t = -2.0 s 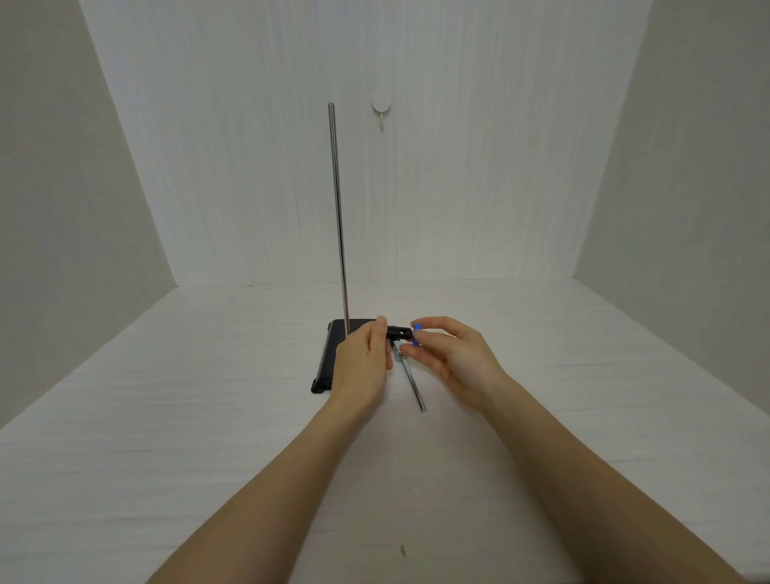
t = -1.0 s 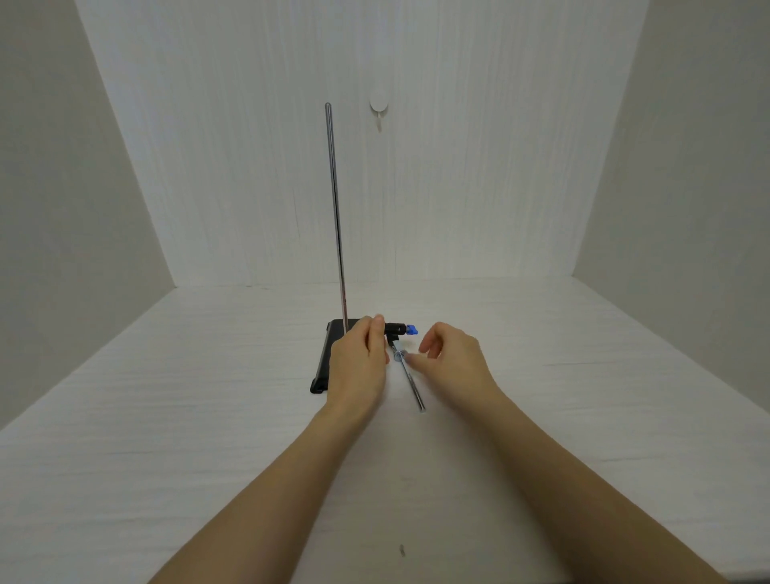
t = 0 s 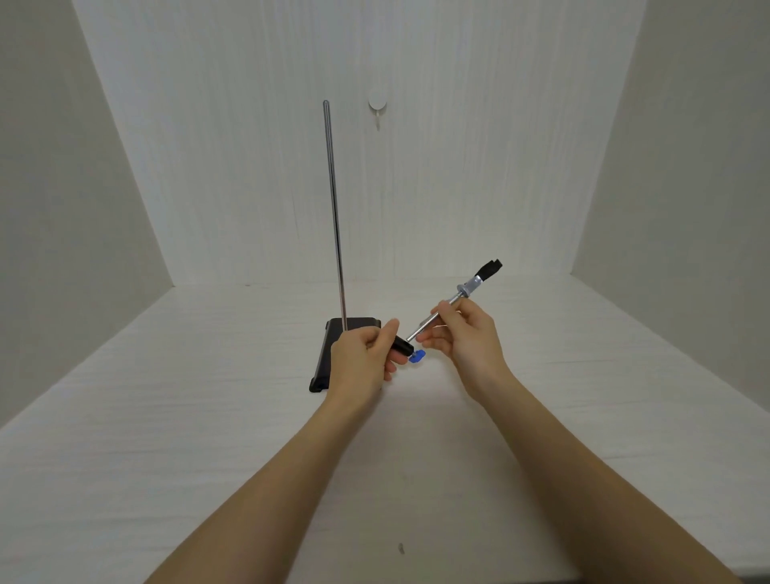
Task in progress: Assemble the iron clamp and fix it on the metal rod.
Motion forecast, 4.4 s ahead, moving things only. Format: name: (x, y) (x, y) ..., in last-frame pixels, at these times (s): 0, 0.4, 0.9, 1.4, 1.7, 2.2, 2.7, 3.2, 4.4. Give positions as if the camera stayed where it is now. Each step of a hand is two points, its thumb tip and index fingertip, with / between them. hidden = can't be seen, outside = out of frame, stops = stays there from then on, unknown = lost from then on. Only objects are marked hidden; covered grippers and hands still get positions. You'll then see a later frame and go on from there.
black boss head with blue knobs: (397, 344) (393, 346) (406, 342) (415, 347) (411, 348) (402, 336) (393, 335) stops
metal clamp with black jaws: (454, 300) (433, 294) (440, 296) (436, 306) (429, 308) (409, 309) (395, 311) (393, 304) (392, 303)
left hand: (391, 318)/(400, 349) (389, 319)/(401, 352) (405, 322)/(416, 346) (422, 354)/(417, 341) (423, 359)/(419, 343) (412, 347)/(410, 331) (401, 345)/(400, 333) (397, 341)/(396, 328) (394, 334)/(397, 329)
right hand: (440, 303)/(433, 314) (419, 310)/(415, 320) (427, 310)/(427, 325) (426, 316)/(422, 329) (419, 319)/(414, 335) (411, 326)/(411, 323) (410, 345)/(405, 323) (411, 327)/(405, 344) (405, 334)/(403, 329)

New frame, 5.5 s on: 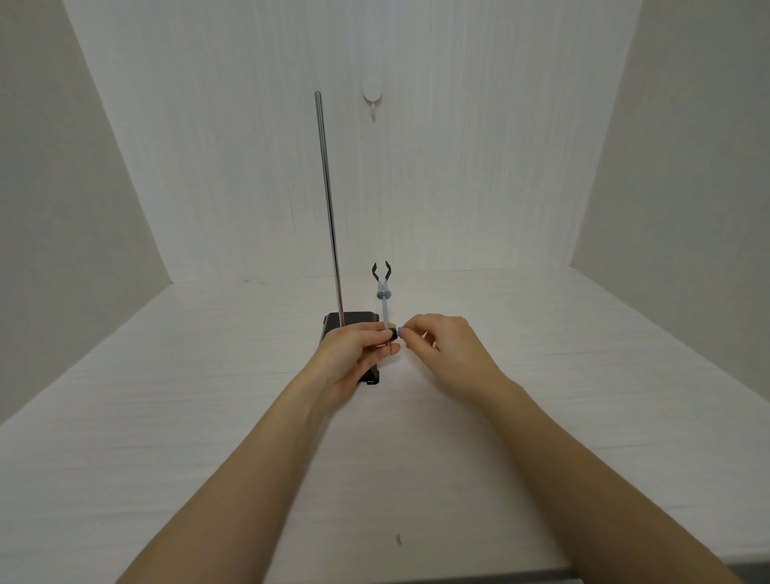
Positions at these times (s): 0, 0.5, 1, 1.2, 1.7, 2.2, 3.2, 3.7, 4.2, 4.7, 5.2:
black boss head with blue knobs: (387, 334) (393, 333) (394, 332) (397, 333) (410, 334) (416, 338) (417, 332) (420, 330) (420, 334) (424, 332) (416, 331)
metal clamp with black jaws: (385, 306) (398, 301) (394, 304) (398, 311) (419, 300) (418, 313) (422, 297) (424, 296) (424, 299) (428, 301) (420, 295)
left hand: (389, 335)/(398, 328) (400, 335)/(407, 327) (394, 331)/(405, 326) (398, 331)/(408, 329) (412, 335)/(408, 321) (400, 322)/(394, 353) (389, 316)/(401, 310) (406, 325)/(405, 318) (402, 319)/(400, 313) (415, 335)/(413, 304) (391, 319)/(400, 309)
right hand: (402, 327)/(402, 344) (408, 320)/(410, 344) (403, 319)/(419, 344) (406, 317)/(411, 351) (407, 317)/(399, 332) (418, 317)/(425, 337) (421, 310)/(425, 329) (421, 309)/(426, 329) (425, 310)/(425, 330) (428, 313)/(430, 331) (421, 317)/(419, 329)

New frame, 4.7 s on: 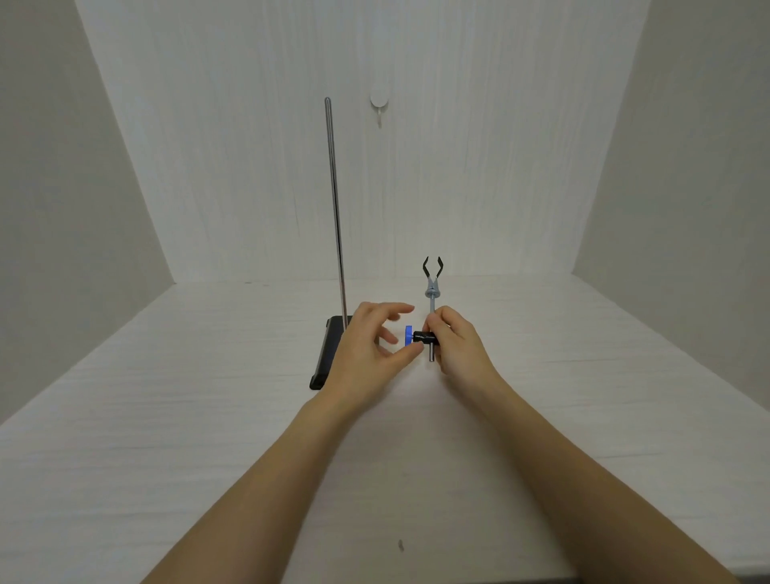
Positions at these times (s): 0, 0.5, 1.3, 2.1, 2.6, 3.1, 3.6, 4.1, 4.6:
black boss head with blue knobs: (427, 337) (419, 336) (419, 332) (416, 335) (420, 332) (420, 331) (416, 300) (348, 122) (332, 94)
metal clamp with black jaws: (432, 306) (424, 300) (423, 296) (416, 297) (423, 296) (423, 296) (418, 265) (351, 86) (335, 68)
left hand: (418, 340)/(417, 309) (395, 323)/(404, 314) (410, 337)/(409, 320) (396, 321)/(401, 322) (401, 333)/(405, 327) (401, 338)/(409, 325) (404, 303)/(408, 290) (331, 107)/(331, 96) (314, 77)/(316, 78)
right hand: (432, 318)/(433, 337) (425, 322)/(422, 334) (426, 317)/(409, 323) (421, 320)/(403, 323) (427, 317)/(408, 318) (427, 315)/(408, 317) (424, 285)/(400, 284) (356, 108)/(337, 123) (340, 85)/(323, 100)

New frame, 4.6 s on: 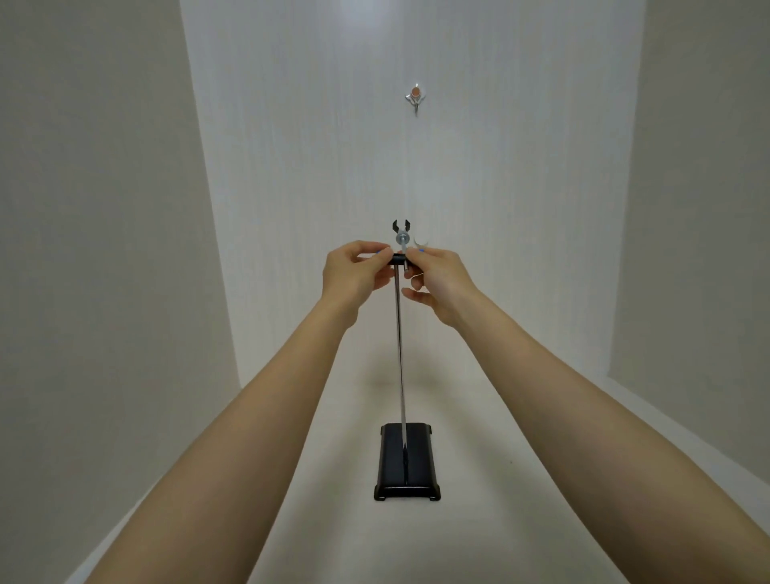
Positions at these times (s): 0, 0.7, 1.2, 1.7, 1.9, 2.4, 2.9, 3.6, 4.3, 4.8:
black boss head with blue knobs: (401, 259) (401, 317) (403, 363) (405, 353) stops
metal clamp with black jaws: (403, 243) (403, 305) (407, 349) stops
left hand: (389, 250)/(389, 250) (391, 311)/(394, 309) (390, 357)/(390, 356) (388, 350)/(386, 339) (384, 343)/(384, 350) (386, 344)/(386, 356) (382, 343)/(383, 359) (387, 357)/(391, 359) (388, 362)/(387, 355) (406, 388)/(399, 359)
right hand: (406, 254)/(393, 261) (404, 311)/(399, 320) (407, 355)/(404, 364) (407, 347)/(404, 357) (408, 346)/(405, 354) (409, 347)/(404, 355) (408, 348)/(404, 357) (421, 342)/(412, 364) (418, 338)/(418, 371) (416, 340)/(418, 374)

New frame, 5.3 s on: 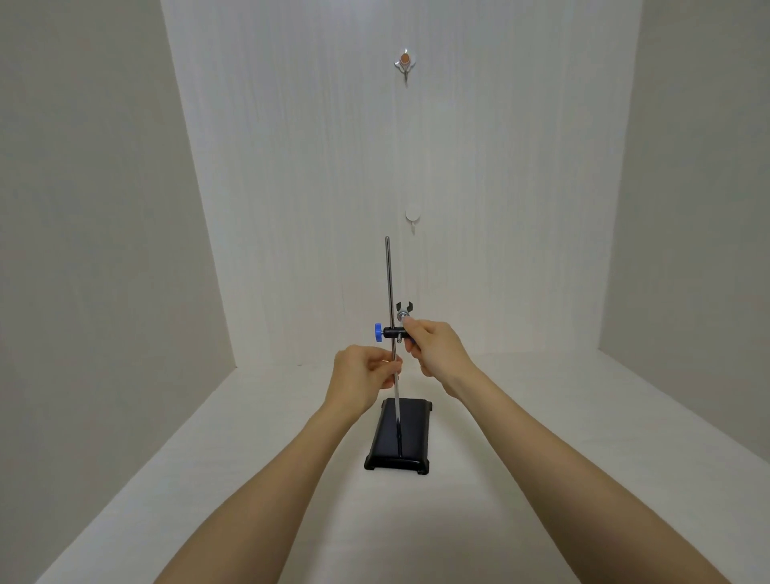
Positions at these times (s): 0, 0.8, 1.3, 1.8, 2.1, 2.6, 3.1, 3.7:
black boss head with blue knobs: (396, 332) (396, 332) (396, 332) (396, 331) (391, 330) (371, 317) (372, 313) (374, 292)
metal clamp with black jaws: (403, 318) (408, 317) (401, 318) (401, 319) (401, 319) (404, 314) (404, 311) (401, 291)
lab stand with black base and metal rod: (401, 435) (400, 434) (400, 434) (399, 430) (400, 427) (398, 409) (394, 401) (391, 364)
left hand: (394, 363)/(396, 358) (392, 360)/(397, 361) (394, 361)/(400, 363) (424, 429)/(398, 420) (421, 442)/(402, 421) (367, 418)/(366, 404) (372, 413)/(369, 403) (390, 387)/(368, 365)
right hand: (404, 314)/(407, 347) (407, 316)/(407, 346) (405, 314)/(405, 346) (430, 389)/(412, 381) (427, 407)/(404, 394) (432, 404)/(438, 416) (432, 413)/(424, 416) (405, 389)/(419, 362)

